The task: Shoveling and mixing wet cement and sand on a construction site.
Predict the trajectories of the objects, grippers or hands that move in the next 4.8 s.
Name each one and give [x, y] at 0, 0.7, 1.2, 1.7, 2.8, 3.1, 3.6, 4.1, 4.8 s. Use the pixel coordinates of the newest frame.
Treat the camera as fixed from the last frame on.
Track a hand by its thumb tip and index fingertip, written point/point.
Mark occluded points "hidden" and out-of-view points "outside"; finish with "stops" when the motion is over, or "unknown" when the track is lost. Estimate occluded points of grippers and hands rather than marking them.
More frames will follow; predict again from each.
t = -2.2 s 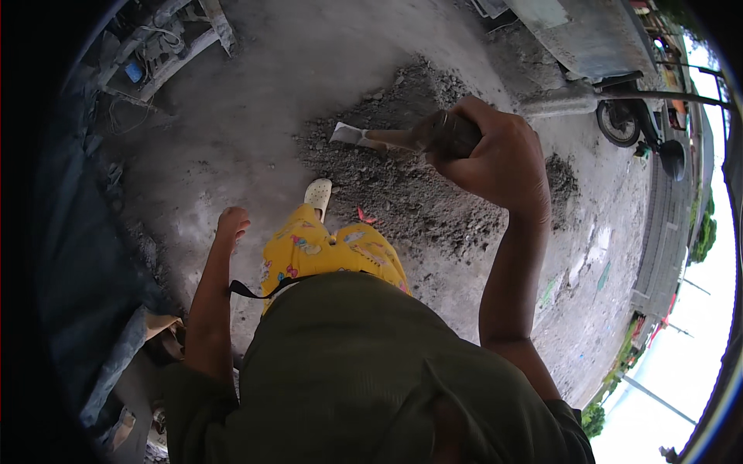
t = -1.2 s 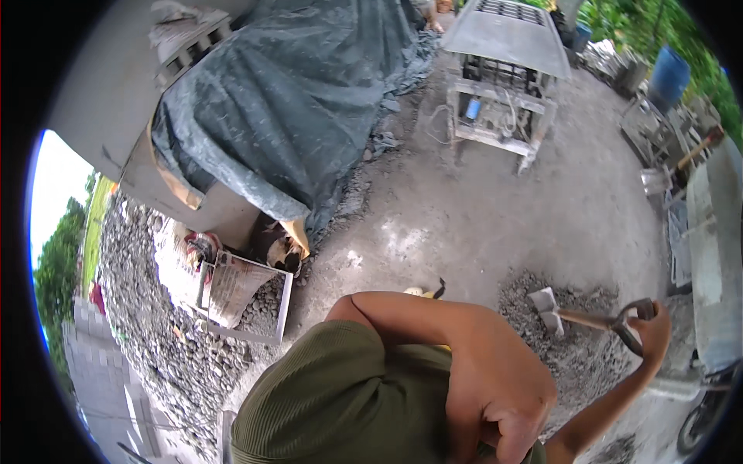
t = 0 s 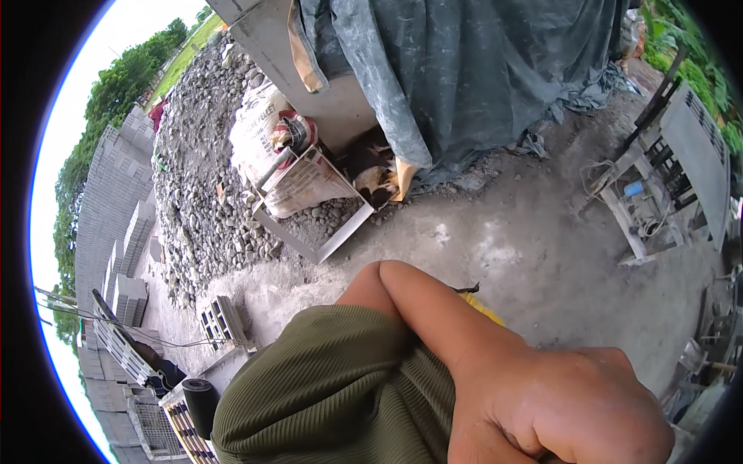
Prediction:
metal shovel with D-handle: [606, 461] [595, 462] [597, 422] [614, 405] [611, 420] [610, 421] [609, 422] stops
left hand: outside outside [579, 354]/[571, 346] [470, 281]/[464, 273] [464, 282]/[462, 284] [447, 287]/[444, 286] [455, 297]/[453, 300] [425, 292]/[421, 299] [528, 428]/[517, 442]
right hand: [626, 461]/[629, 460] outside [631, 445]/[642, 443] [656, 402]/[665, 402] [642, 435]/[652, 434] [640, 437]/[652, 436] [640, 436]/[651, 435] [638, 437]/[649, 435] [628, 437]/[635, 439]

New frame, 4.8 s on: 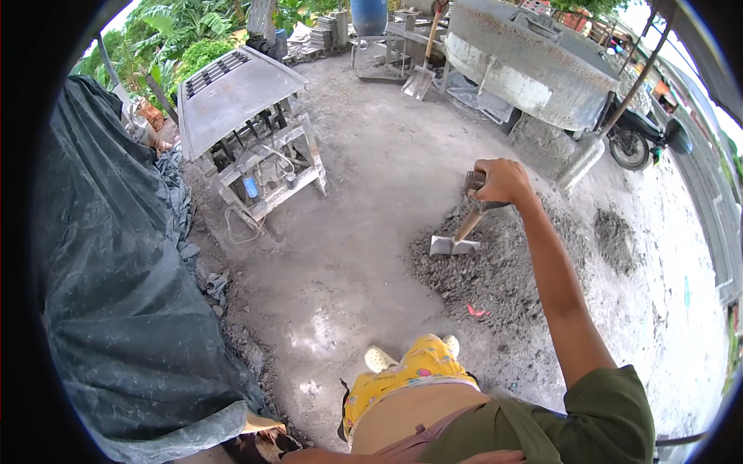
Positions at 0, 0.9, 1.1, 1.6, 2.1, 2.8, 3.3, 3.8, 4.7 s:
metal shovel with D-handle: [469, 223] [462, 207] [454, 193] [397, 156] [428, 198] [358, 327] [373, 311] [390, 278] [486, 251]
left hand: outside [352, 343]/[361, 341] [351, 353]/[348, 356] [382, 200]/[390, 217] [443, 215]/[446, 238] [365, 343]/[360, 339] [368, 325]/[365, 322] [405, 281]/[400, 280] [503, 255]/[502, 251]
right hand: [480, 190]/[483, 175] [486, 171]/[488, 156] [481, 164]/[485, 150] [407, 158]/[410, 153] [388, 205]/[386, 200] [252, 390]/[245, 385] [291, 380]/[287, 374] [310, 324]/[310, 327] [382, 288]/[380, 289]

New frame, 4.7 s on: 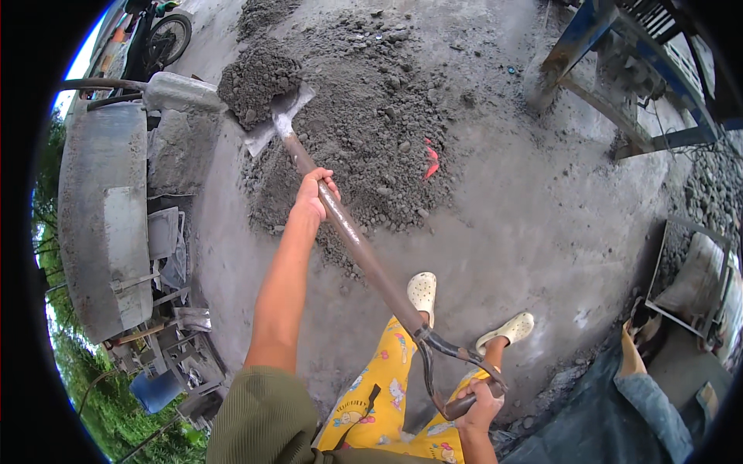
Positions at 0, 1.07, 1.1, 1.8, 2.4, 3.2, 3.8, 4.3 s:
metal shovel with D-handle: [344, 224] [489, 274] [481, 271] [393, 271] [462, 323] [456, 299] [424, 315] [357, 221]
left hand: [335, 173]/[329, 180] [500, 264]/[496, 270] [487, 253]/[483, 259] [392, 234]/[385, 241] [449, 288]/[443, 297] [452, 264]/[447, 270] [422, 280]/[418, 283] [338, 149]/[330, 156]
right hand: [482, 384]/[484, 383] [596, 399]/[596, 395] [588, 391]/[589, 390] [510, 421]/[515, 419] [577, 444]/[578, 440] [572, 406]/[574, 404] [511, 444]/[511, 438] [487, 388]/[485, 390]

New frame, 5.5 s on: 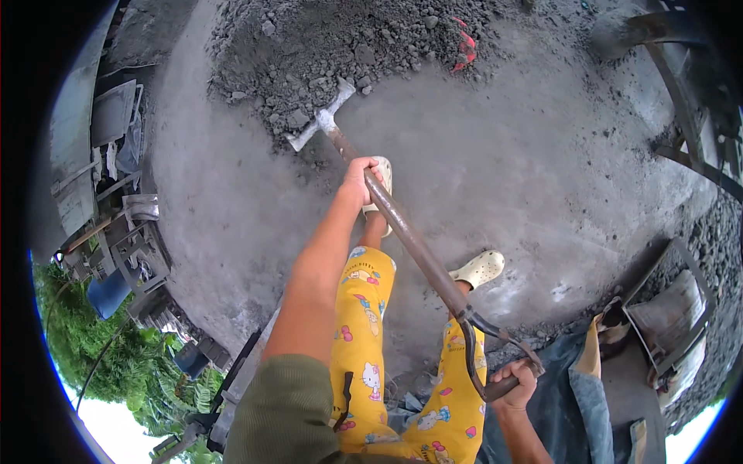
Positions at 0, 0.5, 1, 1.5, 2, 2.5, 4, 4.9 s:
metal shovel with D-handle: [398, 220] [373, 235] [326, 210] [262, 98] [450, 317] [409, 239] [364, 228] [386, 240]
left hand: [384, 165]/[378, 172] [368, 192]/[365, 198] [329, 152]/[321, 162] [275, 33]/[267, 43] [460, 289]/[452, 297] [408, 177]/[401, 186] [369, 161]/[361, 171] [378, 161]/[371, 173]
right hand: [522, 371]/[522, 369] [498, 406]/[496, 399] [485, 460]/[483, 461] [460, 410]/[446, 424] outside [512, 451]/[510, 449] [465, 437]/[464, 435] [493, 439]/[493, 438]

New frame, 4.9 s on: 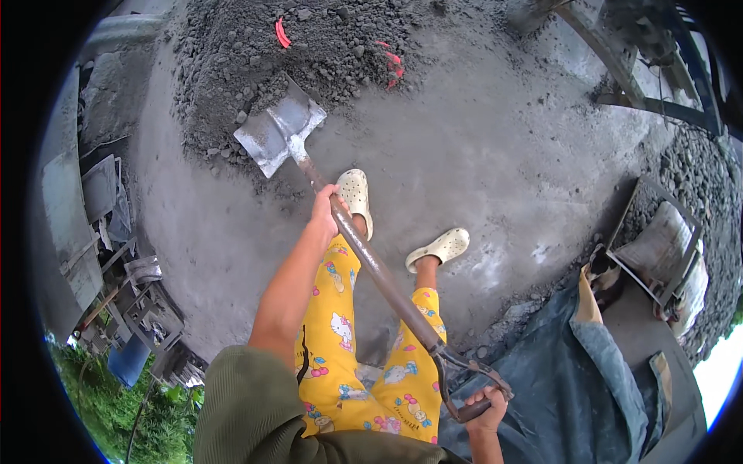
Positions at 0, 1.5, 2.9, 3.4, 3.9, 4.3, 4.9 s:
metal shovel with D-handle: [358, 244] [389, 119] [457, 276] [379, 239] [340, 194] [355, 186] [318, 210]
left hand: [340, 184]/[337, 195] [398, 73]/[395, 77] [444, 239]/[443, 243] [377, 202]/[374, 209] [338, 156]/[342, 167] [340, 152]/[339, 158] [313, 174]/[310, 181]
right hand: [490, 389]/[491, 388] [457, 337]/[454, 336] [577, 377]/[563, 385] [517, 340]/[504, 353] [491, 296]/[479, 313] [511, 287]/[495, 305] [526, 363]/[509, 376]

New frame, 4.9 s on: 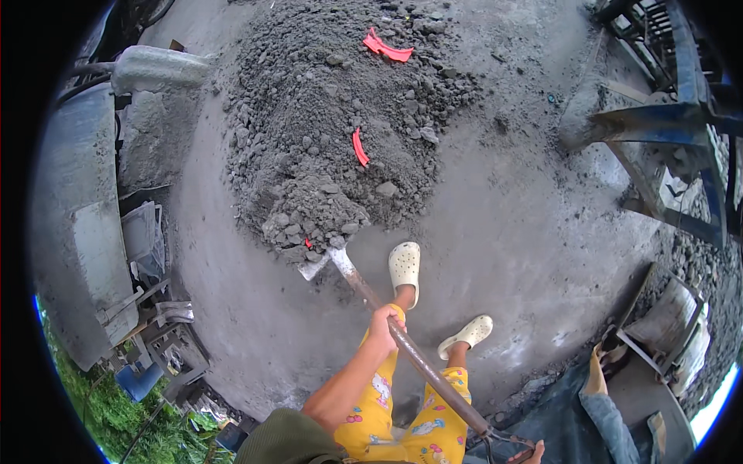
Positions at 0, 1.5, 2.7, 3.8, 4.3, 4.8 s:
metal shovel with D-handle: [402, 339] [495, 384] [381, 340] [339, 323] [287, 209] [219, 228]
left hand: [396, 306]/[393, 311] [487, 357]/[486, 363] [361, 282]/[357, 285] [334, 294]/[333, 298] [284, 169]/[282, 173] [208, 199]/[209, 199]
right hand: [541, 441]/[529, 450] [591, 451]/[579, 456] [495, 426]/[481, 435] [477, 440]/[459, 442] [395, 362]/[378, 374] [346, 374]/[332, 379]

